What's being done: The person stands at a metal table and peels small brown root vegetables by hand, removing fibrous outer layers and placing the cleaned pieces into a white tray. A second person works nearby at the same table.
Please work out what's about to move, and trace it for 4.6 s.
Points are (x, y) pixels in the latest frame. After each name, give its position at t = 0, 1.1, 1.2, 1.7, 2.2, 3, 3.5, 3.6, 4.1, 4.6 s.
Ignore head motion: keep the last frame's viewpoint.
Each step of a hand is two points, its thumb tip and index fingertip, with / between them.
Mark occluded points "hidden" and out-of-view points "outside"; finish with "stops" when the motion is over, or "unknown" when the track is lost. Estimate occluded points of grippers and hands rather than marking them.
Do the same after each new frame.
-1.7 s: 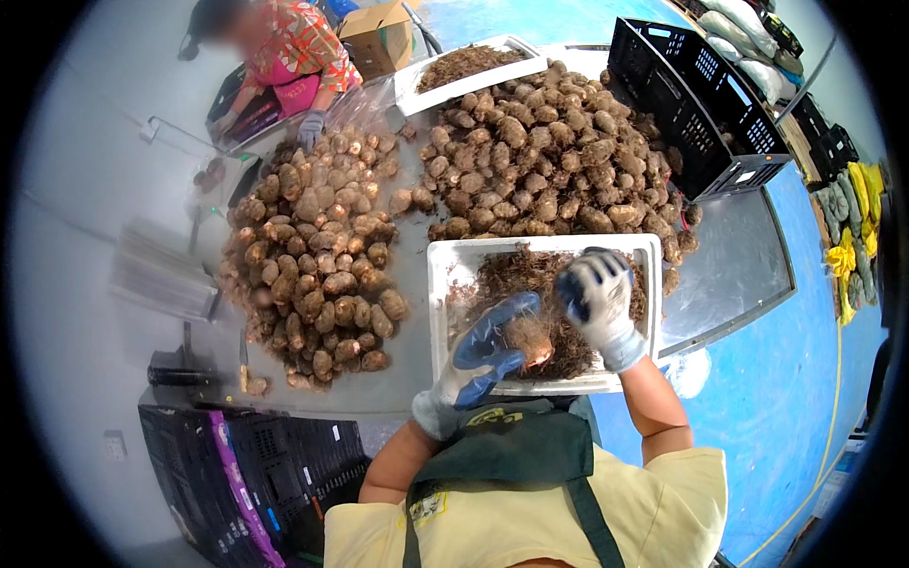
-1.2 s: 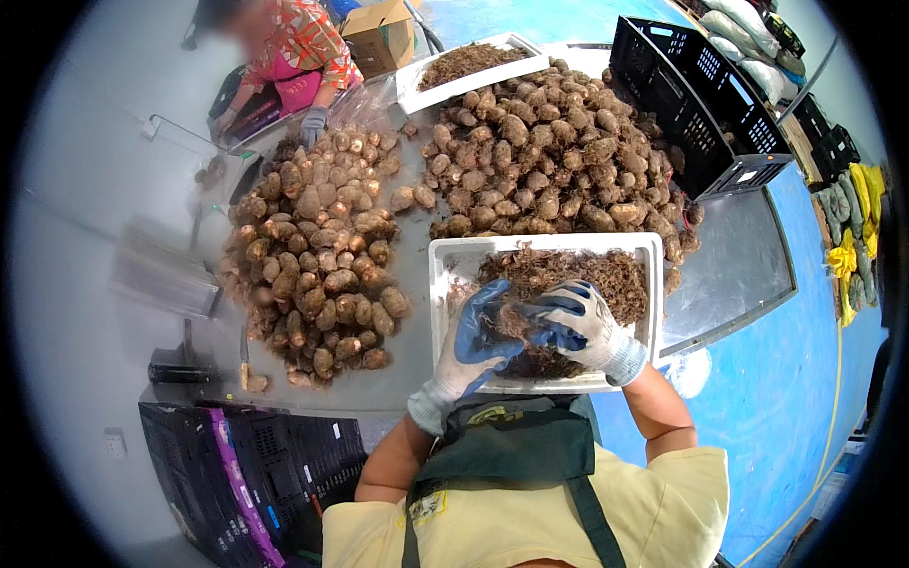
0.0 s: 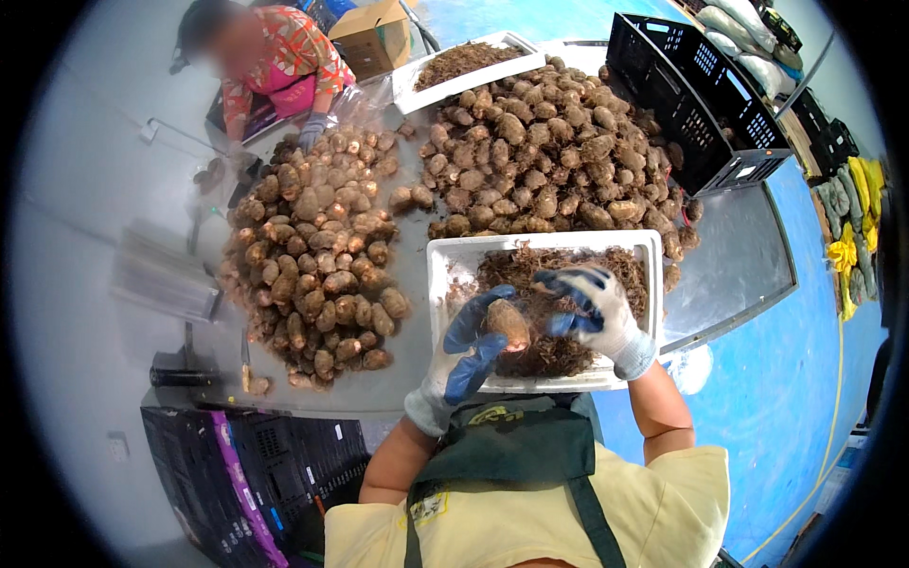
left hand: (505, 338)/(503, 294) (509, 337)/(510, 289) (502, 336)/(505, 287) (500, 326)/(500, 287) (487, 310)/(508, 290) (506, 333)/(526, 311) (502, 326)/(524, 314) (504, 326)/(524, 310) (501, 324)/(516, 306) (505, 320)/(514, 302)
right hand: (569, 324)/(560, 274) (572, 300)/(570, 265) (555, 326)/(555, 281) (546, 347)/(550, 293) (578, 289)/(581, 263) (572, 291)/(578, 261) (565, 306)/(565, 271) (561, 315)/(554, 283) (561, 304)/(563, 275) (564, 357)/(531, 336)

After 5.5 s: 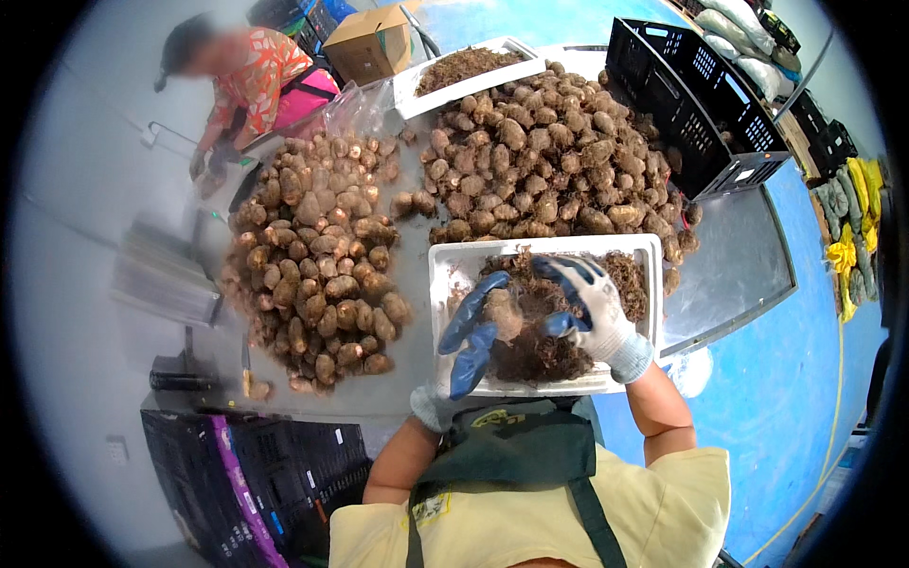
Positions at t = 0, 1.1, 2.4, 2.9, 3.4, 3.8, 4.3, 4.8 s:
brown oval taro root: (501, 314) (399, 298) hidden hidden hidden hidden hidden hidden
small brown taro root: hidden hidden (496, 257) (524, 273) hidden hidden hidden hidden
elongated brown taro root: hidden hidden hidden hidden hidden (580, 155) (504, 309) (499, 323)
left hand: (494, 325)/(494, 283) (410, 314)/(395, 287) (488, 297)/(453, 234) (513, 314)/(498, 269) (486, 321)/(481, 289) (481, 319)/(477, 290) (499, 299)/(515, 277) (489, 317)/(504, 299)
right hand: (552, 321)/(549, 258) (563, 302)/(556, 275) (512, 252)/(504, 245) (551, 289)/(529, 272) (627, 131)/(634, 123) (577, 169)/(588, 135) (511, 334)/(503, 281) (550, 289)/(552, 262)

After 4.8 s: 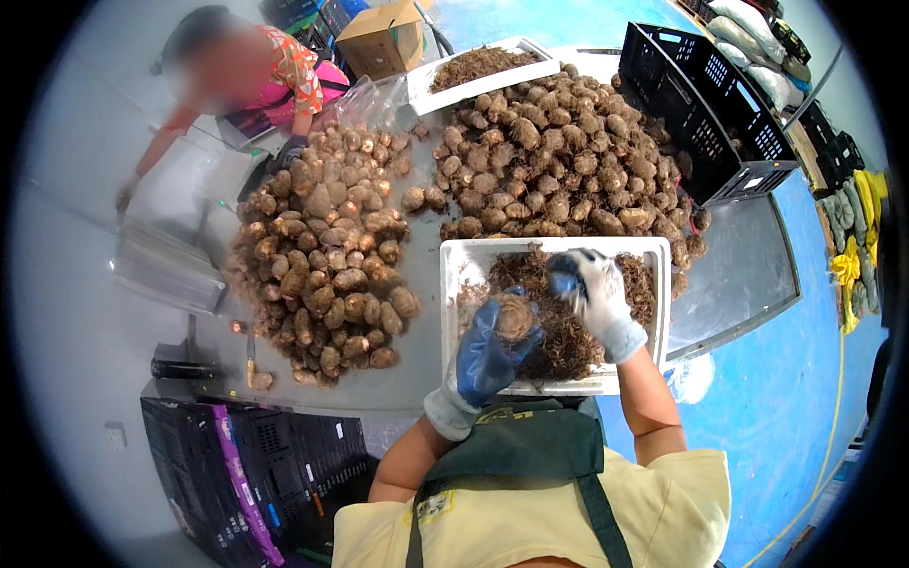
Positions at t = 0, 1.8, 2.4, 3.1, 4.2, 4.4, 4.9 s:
elongated brown taro root: (511, 318) (522, 293) (517, 274) (506, 307) stops
left hand: (502, 312)/(516, 295) (565, 296)/(567, 256) (499, 292)/(505, 266) (500, 322)/(502, 281) (508, 324)/(492, 280) stops
right hand: (563, 286)/(565, 259) (531, 321)/(544, 301) (583, 318)/(586, 288) (550, 336)/(552, 294) (535, 349)/(545, 310) (530, 367)/(533, 324) (541, 349)/(535, 304)

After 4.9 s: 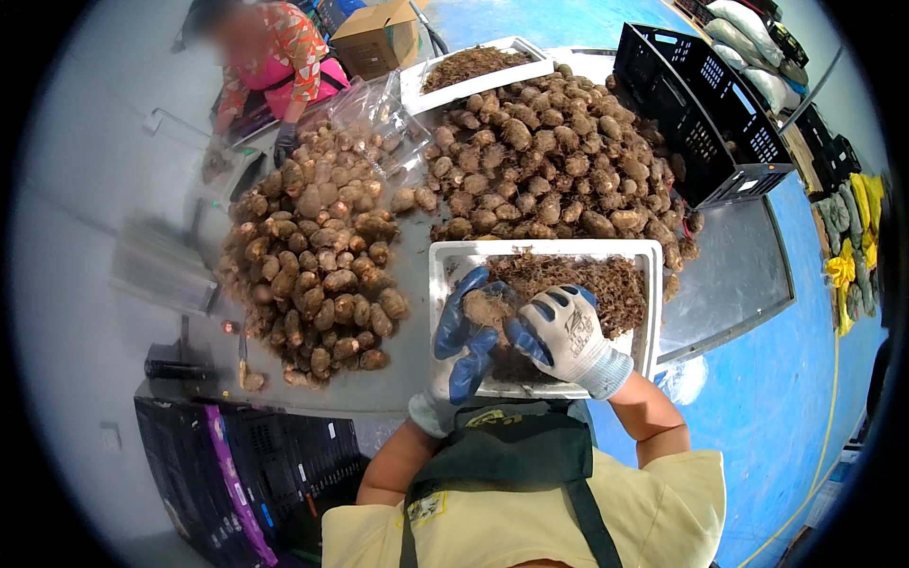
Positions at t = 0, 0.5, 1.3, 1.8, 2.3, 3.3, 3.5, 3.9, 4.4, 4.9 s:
elongated brown taro root: (487, 310) (490, 313) (506, 327) (506, 326) (508, 329) (509, 329) (504, 324) (505, 326) (495, 317) (496, 319)
left hand: (493, 333)/(478, 280) (483, 325)/(484, 283) (513, 351)/(503, 295) (511, 345)/(498, 290) (499, 343)/(504, 297) (510, 349)/(505, 296) (503, 338)/(502, 293) (501, 336)/(504, 296) (482, 320)/(490, 286) (480, 314)/(490, 288)
right hand: (530, 352)/(524, 307) (539, 346)/(519, 295) (548, 356)/(527, 311) (554, 326)/(549, 285) (544, 335)/(546, 285) (548, 325)/(555, 285) (554, 330)/(558, 283) (552, 319)/(562, 278) (541, 332)/(549, 292) (545, 319)/(555, 284)

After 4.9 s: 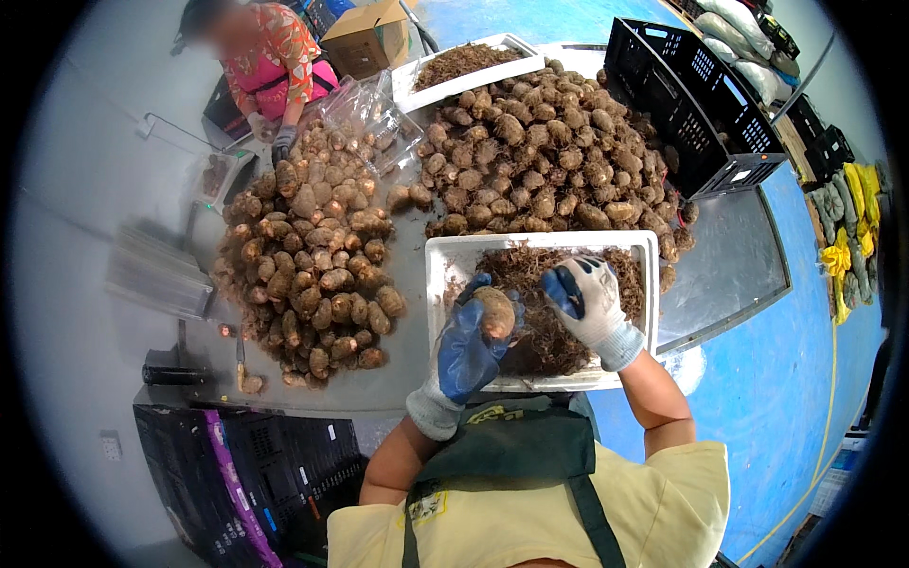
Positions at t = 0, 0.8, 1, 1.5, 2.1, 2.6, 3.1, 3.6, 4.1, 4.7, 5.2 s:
elongated brown taro root: (494, 312) (491, 308) (491, 320) (478, 319) (263, 255) hidden hidden hidden hidden hidden hidden
plump hairy taro root: hidden hidden hidden hidden hidden (510, 128) (472, 197) (502, 301) (504, 320) (501, 323) (498, 315)
left hand: (478, 307)/(487, 282) (472, 310)/(498, 287) (511, 329)/(510, 287) (460, 312)/(496, 279) (276, 264)/(269, 239) (300, 264)/(290, 241) (476, 284)/(436, 226) (517, 335)/(494, 283) (522, 343)/(503, 288) (518, 348)/(496, 292) (515, 339)/(495, 281)
right hand: (543, 311)/(552, 276) (522, 348)/(532, 295) (526, 361)/(513, 321) (510, 360)/(507, 312) (524, 260)/(533, 239) (515, 139)/(519, 109) (483, 225)/(483, 174) (533, 316)/(524, 279) (539, 331)/(532, 300) (551, 295)/(556, 244) (540, 375)/(527, 329)

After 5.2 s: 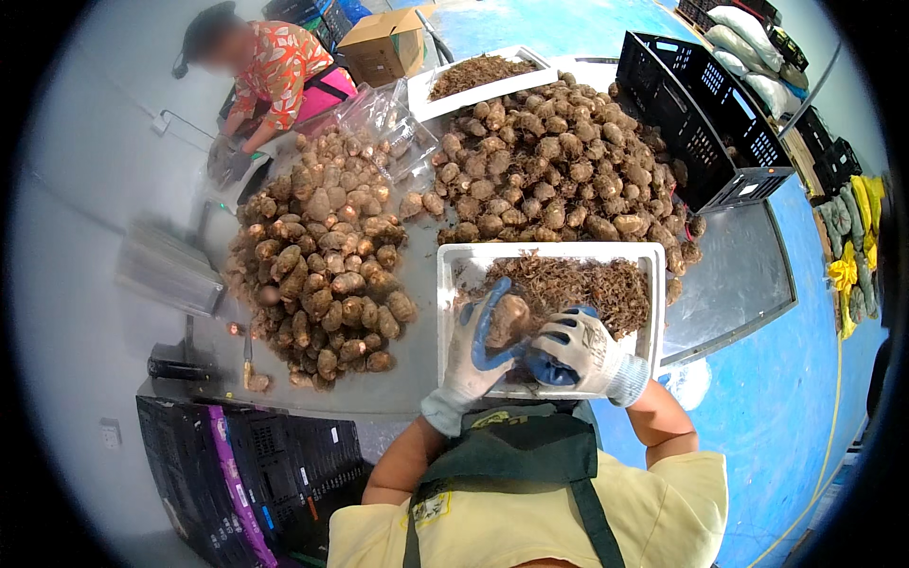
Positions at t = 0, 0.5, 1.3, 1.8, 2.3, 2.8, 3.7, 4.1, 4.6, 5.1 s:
plump hairy taro root: (507, 321) (510, 324) (505, 326) (505, 322) (504, 318) (513, 334) (513, 335) stops
left hand: (523, 345)/(505, 288) (523, 344)/(504, 292) (500, 347)/(498, 298) (504, 326)/(507, 292) (493, 321)/(498, 296) (492, 317)/(514, 308) (527, 349)/(523, 306) (525, 348)/(521, 307) (511, 326)/(517, 303) (526, 338)/(516, 294)
right hand: (546, 381)/(535, 335) (541, 344)/(543, 310) (554, 323)/(540, 299) (545, 344)/(541, 304) (548, 343)/(544, 297) (557, 314)/(561, 273) (555, 341)/(546, 303) (540, 341)/(525, 301) (543, 346)/(527, 307) (546, 350)/(531, 317)

